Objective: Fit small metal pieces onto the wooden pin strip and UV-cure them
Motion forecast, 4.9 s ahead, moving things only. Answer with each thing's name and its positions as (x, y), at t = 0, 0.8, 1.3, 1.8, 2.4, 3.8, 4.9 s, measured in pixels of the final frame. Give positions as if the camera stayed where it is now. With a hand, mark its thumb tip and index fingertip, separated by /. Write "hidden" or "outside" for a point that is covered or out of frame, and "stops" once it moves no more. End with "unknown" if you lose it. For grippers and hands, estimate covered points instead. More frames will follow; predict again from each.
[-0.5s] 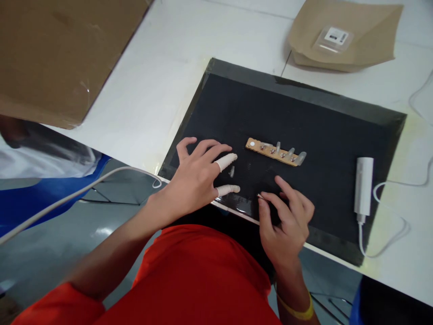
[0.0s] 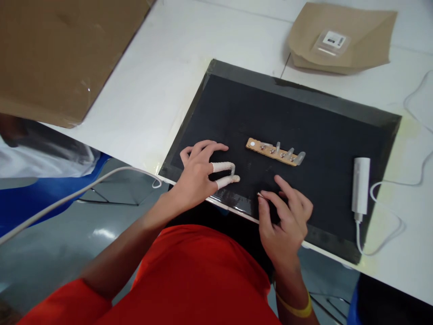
small translucent nail tip: (233, 171) (238, 174) (294, 193) (302, 202) (303, 196) (277, 194) (276, 193)
tiny silvery metal piece: (259, 194) (261, 195) (325, 206) (309, 212) (297, 215) (291, 206) (304, 194)
left hand: (235, 175)/(232, 169) (240, 174)/(238, 172) (290, 196)/(286, 195) (299, 200)/(301, 201) (299, 195)/(295, 196) (277, 196)/(273, 189) (273, 194)/(271, 191)
right hand: (261, 196)/(261, 192) (264, 198)/(262, 194) (320, 211)/(324, 207) (310, 215)/(318, 209) (310, 216)/(313, 210) (291, 206)/(291, 201) (303, 201)/(303, 191)

